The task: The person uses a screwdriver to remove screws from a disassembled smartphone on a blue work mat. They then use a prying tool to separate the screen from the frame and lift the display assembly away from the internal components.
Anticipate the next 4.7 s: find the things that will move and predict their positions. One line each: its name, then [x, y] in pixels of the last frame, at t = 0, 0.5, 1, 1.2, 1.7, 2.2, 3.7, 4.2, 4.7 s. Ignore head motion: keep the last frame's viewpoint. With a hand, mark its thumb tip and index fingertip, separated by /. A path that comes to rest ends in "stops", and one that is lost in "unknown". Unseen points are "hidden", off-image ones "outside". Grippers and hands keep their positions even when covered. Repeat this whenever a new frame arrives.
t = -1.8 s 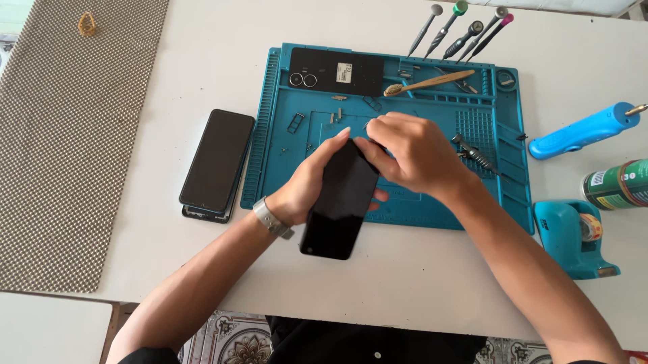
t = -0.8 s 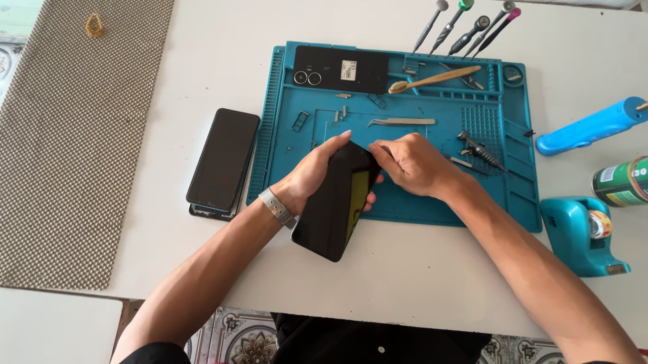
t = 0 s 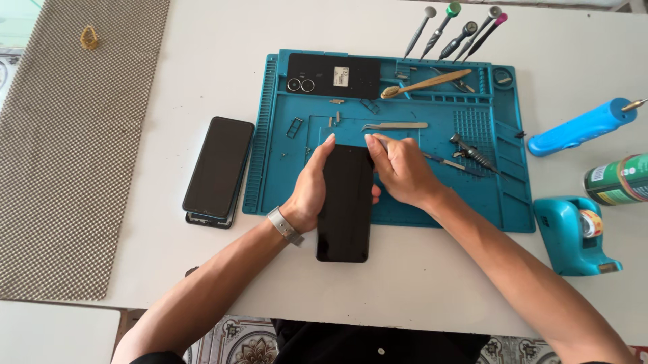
small thin metal prying pick: [371, 140] [379, 147] [377, 157] [375, 157] [388, 162] [380, 169] [382, 160] hidden hidden
left hand: [330, 137]/[374, 164] [319, 131]/[377, 156] [310, 129]/[362, 158] [310, 129]/[364, 164] [320, 153]/[384, 172] [325, 173]/[380, 161] [334, 136]/[381, 173] [338, 131]/[374, 165] [330, 123]/[375, 169]
right hand: [368, 139]/[375, 165] [386, 131]/[385, 164] [388, 143]/[382, 177] [384, 148]/[378, 176] [392, 170]/[389, 151] [396, 173]/[382, 157] [386, 165]/[398, 160] [369, 157]/[386, 160] [368, 154]/[386, 167]

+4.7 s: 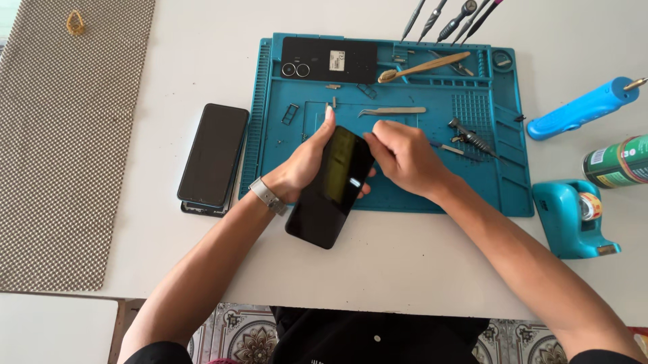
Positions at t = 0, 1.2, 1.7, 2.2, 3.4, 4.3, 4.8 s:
black smartphone with display, board and battery: [330, 187] [332, 172] [331, 173] [330, 171] [335, 167] stops
dark smartphone housing frame: [330, 187] [332, 172] [331, 173] [330, 171] [335, 167] stops
left hand: [326, 106]/[372, 153] [350, 181]/[329, 139] [348, 182]/[332, 137] [349, 181]/[333, 142] [360, 167]/[333, 133] [361, 160]/[326, 132] [361, 157]/[325, 134]

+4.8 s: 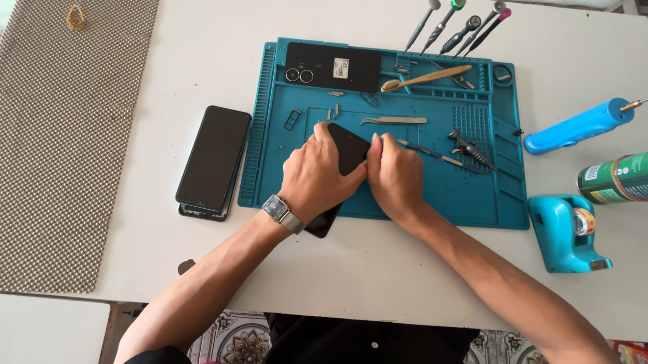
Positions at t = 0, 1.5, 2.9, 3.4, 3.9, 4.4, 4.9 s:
black smartphone with display, board and battery: [337, 178] [334, 160] [331, 156] [323, 151] [300, 132] [309, 142] [314, 146]
dark smartphone housing frame: [337, 178] [337, 160] [331, 156] [323, 151] [300, 132] [309, 142] [314, 146]
left hand: [363, 164]/[327, 140] [334, 119]/[326, 110] [345, 124]/[318, 108] [330, 118]/[302, 107] [285, 93]/[269, 90] [306, 108]/[282, 100] [316, 112]/[291, 104]
right hand: [371, 139]/[375, 160] [363, 159]/[367, 173] [361, 154]/[372, 174] [351, 166]/[368, 183] [343, 179]/[360, 195] [345, 175]/[360, 190] [345, 174]/[361, 185]

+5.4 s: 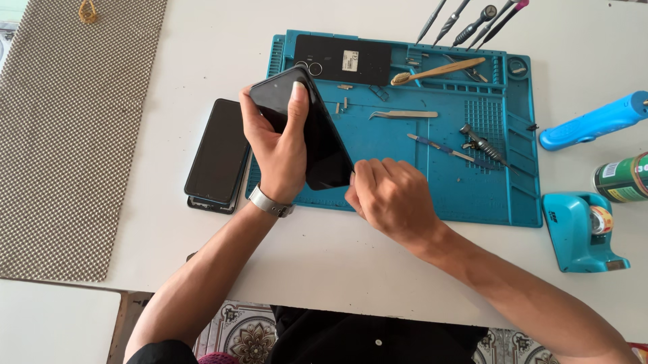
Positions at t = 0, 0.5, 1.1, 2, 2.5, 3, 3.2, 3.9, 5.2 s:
black smartphone with display, board and battery: [309, 129] [306, 127] [312, 136] [308, 126] [305, 130] [295, 127] stops
dark smartphone housing frame: [309, 129] [306, 127] [315, 136] [308, 126] [305, 130] [295, 127] stops
small thin metal prying pick: hidden hidden [355, 179] [376, 145] [378, 147] [367, 155] [366, 159] [370, 157] [344, 184]
left hand: [299, 90]/[281, 87] [291, 82]/[283, 88] [299, 85]/[302, 92] [253, 93]/[311, 85] [242, 98]/[302, 89] [248, 92]/[311, 92] [248, 94]/[308, 92] [244, 107]/[299, 92] [235, 115]/[289, 77]
right hand: [363, 173]/[369, 187] [360, 183]/[365, 195] [351, 187]/[367, 201] [368, 147]/[367, 172] [370, 150]/[375, 176] [361, 158]/[362, 184] [360, 158]/[359, 184] [362, 155]/[349, 178] [340, 185]/[336, 204]

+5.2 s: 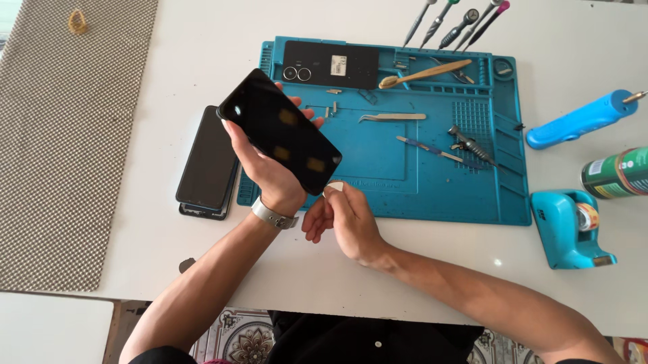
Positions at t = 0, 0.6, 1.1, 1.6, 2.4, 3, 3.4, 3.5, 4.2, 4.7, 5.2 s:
black smartphone with display, board and battery: [280, 131] [282, 131] [317, 136] [349, 163] [353, 165] [337, 158] [337, 159] [336, 159] [346, 162] [350, 160] [368, 145]
dark smartphone housing frame: [280, 131] [282, 131] [314, 139] [346, 163] [351, 165] [332, 160] [330, 164] [330, 164] [343, 164] [345, 162] [336, 164]
small thin metal prying pick: [334, 187] [319, 209] [341, 189] [366, 138] [360, 146] [346, 170] [348, 176] [347, 175] [402, 151] hidden hidden
left hand: [223, 123]/[276, 83] [223, 125]/[278, 85] [274, 113]/[325, 102] [330, 141]/[351, 119] [338, 149]/[343, 117] [311, 126]/[336, 134] [308, 127]/[337, 134] [307, 126]/[341, 134] [327, 132]/[337, 131] [329, 129]/[336, 122] [317, 125]/[342, 133]
right hand: [331, 189]/[327, 208] [313, 218]/[313, 235] [335, 198]/[353, 200] [358, 142]/[368, 163] [352, 152]/[374, 163] [341, 180]/[366, 196] [346, 185]/[370, 196] [346, 190]/[360, 195] [380, 160]/[419, 170] [356, 167]/[358, 126] [373, 142]/[387, 148]

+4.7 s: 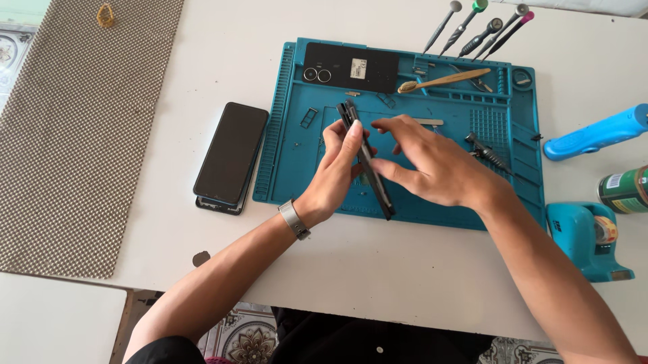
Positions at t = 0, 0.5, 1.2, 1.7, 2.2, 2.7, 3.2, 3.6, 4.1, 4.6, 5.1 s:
black smartphone with display, board and battery: [370, 160] [388, 145] [396, 147] [396, 155] [399, 164] stops
dark smartphone housing frame: [364, 162] [355, 163] [349, 158] [348, 165] [350, 168] stops
blue spudger stick: [451, 154] [451, 154] [451, 154] [451, 154] [506, 108] [493, 98] [512, 76] [470, 100] [446, 105] [444, 107] [452, 103]
left hand: [352, 127]/[356, 122] [340, 123]/[363, 132] [330, 118]/[374, 126] [343, 131]/[381, 139] [350, 130]/[386, 140] [354, 131]/[391, 140] [354, 134]/[386, 137] [355, 134]/[388, 139] [358, 136]/[390, 139] [354, 136]/[387, 139] [353, 134]/[390, 139]
right hand: [376, 167]/[380, 127] [394, 143]/[408, 150] [413, 119]/[395, 124] [453, 129]/[459, 136] [479, 131]/[481, 124] [458, 117]/[460, 121] [483, 88]/[465, 67] [440, 104]/[418, 115] [424, 112]/[416, 122] [419, 112]/[412, 117] [434, 103]/[426, 111]

